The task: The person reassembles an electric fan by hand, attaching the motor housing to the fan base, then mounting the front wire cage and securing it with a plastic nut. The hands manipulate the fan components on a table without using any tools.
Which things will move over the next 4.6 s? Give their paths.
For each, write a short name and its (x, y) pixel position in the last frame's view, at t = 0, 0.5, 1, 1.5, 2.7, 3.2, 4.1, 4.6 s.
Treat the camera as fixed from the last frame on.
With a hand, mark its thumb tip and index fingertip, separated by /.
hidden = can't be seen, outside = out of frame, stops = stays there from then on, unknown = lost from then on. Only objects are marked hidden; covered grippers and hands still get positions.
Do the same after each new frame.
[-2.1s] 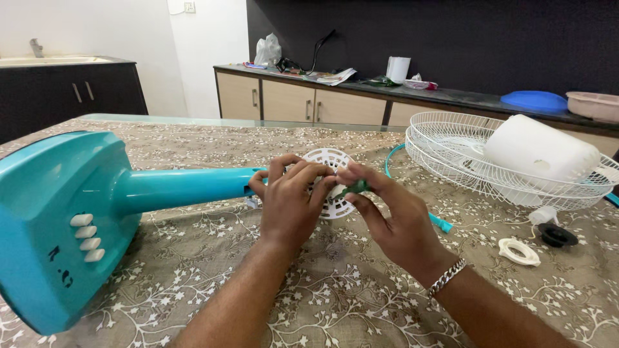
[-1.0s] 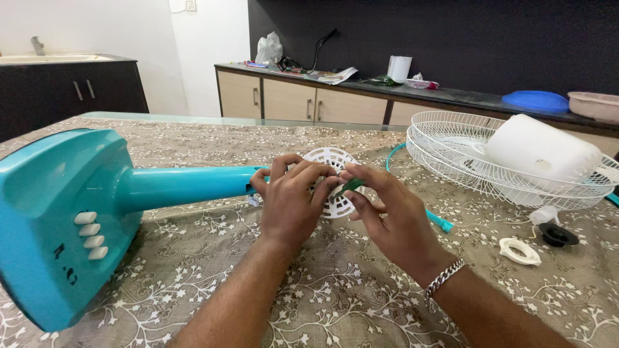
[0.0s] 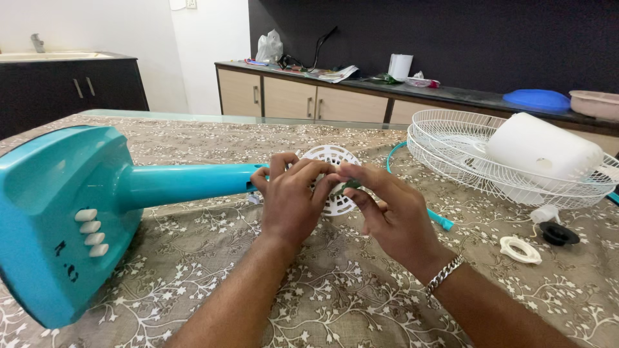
teal fan base with motor: (131, 189) (132, 190) (130, 189) (132, 188) (129, 190) (133, 193) (141, 179) (175, 161)
green screwdriver: (350, 185) (356, 183) (350, 182) (349, 181) (347, 189) (435, 223) hidden hidden
left hand: (338, 178)/(331, 175) (337, 177)/(330, 173) (336, 176)/(330, 173) (337, 174)/(331, 173) (336, 179)/(334, 175) (346, 250)/(336, 220) (221, 169)/(230, 184) (283, 164)/(299, 182)
right hand: (350, 195)/(342, 165) (356, 194)/(350, 160) (344, 198)/(339, 167) (343, 192)/(343, 172) (333, 197)/(349, 175) (413, 221)/(421, 197) (346, 214)/(354, 196) (351, 223)/(357, 201)

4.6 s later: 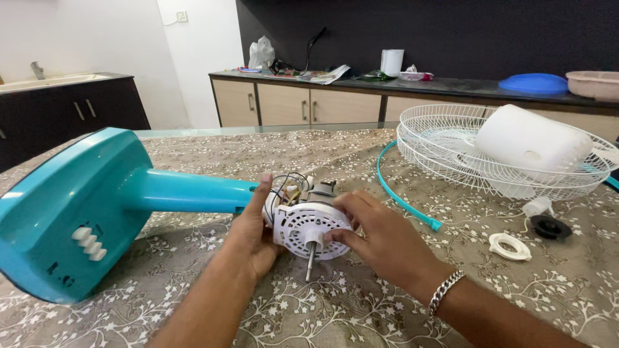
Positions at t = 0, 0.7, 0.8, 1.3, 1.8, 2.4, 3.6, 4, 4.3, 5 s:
teal fan base with motor: (150, 190) (150, 179) (148, 179) (162, 184) (166, 187) (155, 189) (155, 189) (160, 188) (154, 187) (139, 172)
white plastic motor housing: (532, 142) (532, 142) (532, 142) (522, 140) (502, 88) (351, 154) (404, 142) (402, 169) (395, 181) (363, 189)
left hand: (264, 181)/(284, 196) (273, 176)/(286, 191) (263, 170)/(283, 187) (268, 178)/(275, 193) (264, 188)/(255, 215) (327, 165)/(312, 135) (241, 158)/(203, 169) (264, 177)/(284, 196) (260, 182)/(268, 196) (243, 172)/(257, 176)
right hand: (329, 238)/(337, 214) (324, 242)/(333, 219) (334, 237)/(340, 221) (517, 167)/(546, 111) (502, 106)/(548, 72) (398, 129)/(344, 162) (443, 129)/(439, 123) (444, 144)/(426, 153) (430, 150)/(421, 157) (389, 159)/(374, 174)

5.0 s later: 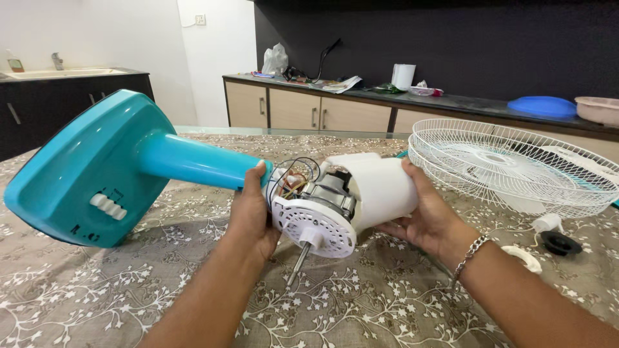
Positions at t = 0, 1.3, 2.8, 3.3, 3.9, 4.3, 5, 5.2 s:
teal fan base with motor: (166, 157) (177, 149) (174, 147) (169, 147) (163, 149) (160, 148) (151, 151) (157, 149)
white plastic motor housing: (375, 189) (350, 198) (354, 196) (352, 197) (345, 200) (339, 204) stops
left hand: (262, 165)/(273, 170) (279, 173)/(288, 198) (306, 210)/(291, 187) (295, 199)/(306, 162) (287, 204)/(293, 169) (294, 205)/(258, 186) (289, 223)/(291, 211) (295, 224)/(297, 214)
right hand: (403, 161)/(385, 177) (386, 167)/(364, 171) (391, 165)/(372, 167) (389, 164)/(370, 170) (384, 167)/(367, 166) (378, 173)/(366, 176) (373, 173)/(361, 178) (374, 173)/(356, 181)

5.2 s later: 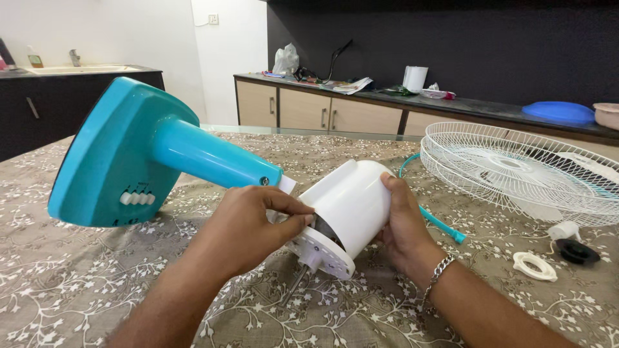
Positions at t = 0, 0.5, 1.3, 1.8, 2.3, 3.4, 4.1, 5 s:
teal fan base with motor: (178, 145) (182, 143) (181, 144) (184, 142) (180, 141) (211, 124) (201, 121) (131, 172)
left hand: (308, 221)/(309, 212) (278, 179)/(230, 188) (273, 157)/(273, 169) (290, 168)/(287, 177) (301, 205)/(279, 185) (269, 145)/(291, 173) (257, 141)/(284, 160) (229, 151)/(267, 161)
right hand: (386, 174)/(366, 182) (387, 177)/(367, 184) (372, 169)/(357, 183) (370, 166)/(355, 179) (370, 164)/(354, 182) (373, 178)/(350, 178) (363, 180)/(353, 174) (348, 214)/(342, 160)

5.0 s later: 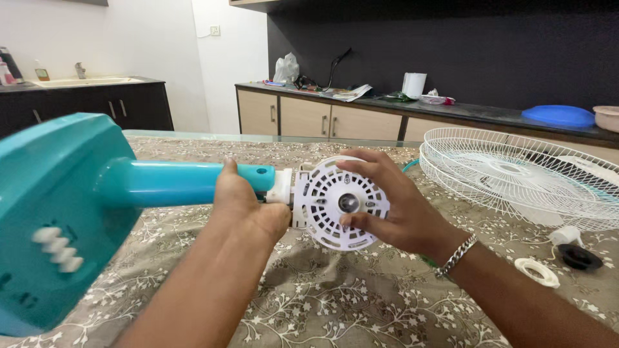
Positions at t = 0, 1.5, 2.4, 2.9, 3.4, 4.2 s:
teal fan base with motor: (131, 184) (153, 207) (153, 209) (155, 208) (153, 209) (146, 212)
white plastic motor housing: (346, 201) (346, 228) (347, 233) (345, 232) (345, 233) (344, 238)
left hand: (226, 161)/(265, 170) (327, 207)/(295, 176) (323, 215)/(295, 168) (321, 216)/(305, 160) (320, 217)/(310, 169) (315, 219)/(296, 189)
right hand: (345, 222)/(338, 168) (373, 181)/(366, 130) (348, 223)/(385, 137) (349, 227)/(387, 144) (346, 221)/(369, 151) (349, 230)/(368, 150)

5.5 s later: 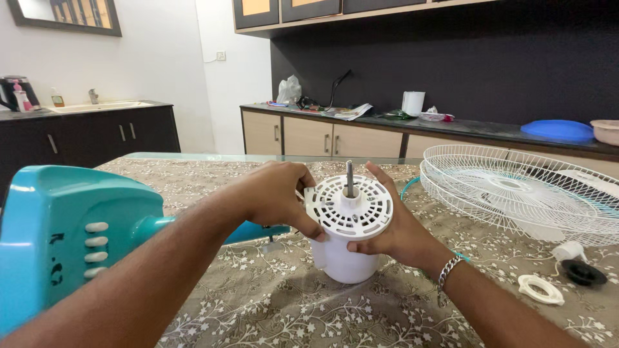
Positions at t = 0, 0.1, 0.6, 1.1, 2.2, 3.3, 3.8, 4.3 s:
teal fan base with motor: (153, 232) (158, 228) (174, 219) (171, 227) (155, 233) (153, 239) (153, 238) (161, 231)
left hand: (317, 241)/(305, 190) (317, 239)/(307, 192) (323, 233)/(319, 180) (330, 233)/(319, 198) (357, 240)/(356, 174) (359, 234)/(361, 172) (357, 230)/(358, 166) (359, 232)/(356, 176)
right hand: (350, 253)/(371, 164) (351, 251)/(372, 165) (368, 212)/(367, 174) (366, 209)/(362, 175) (352, 244)/(369, 185) (354, 253)/(369, 186) (345, 248)/(362, 184) (392, 213)/(383, 181)

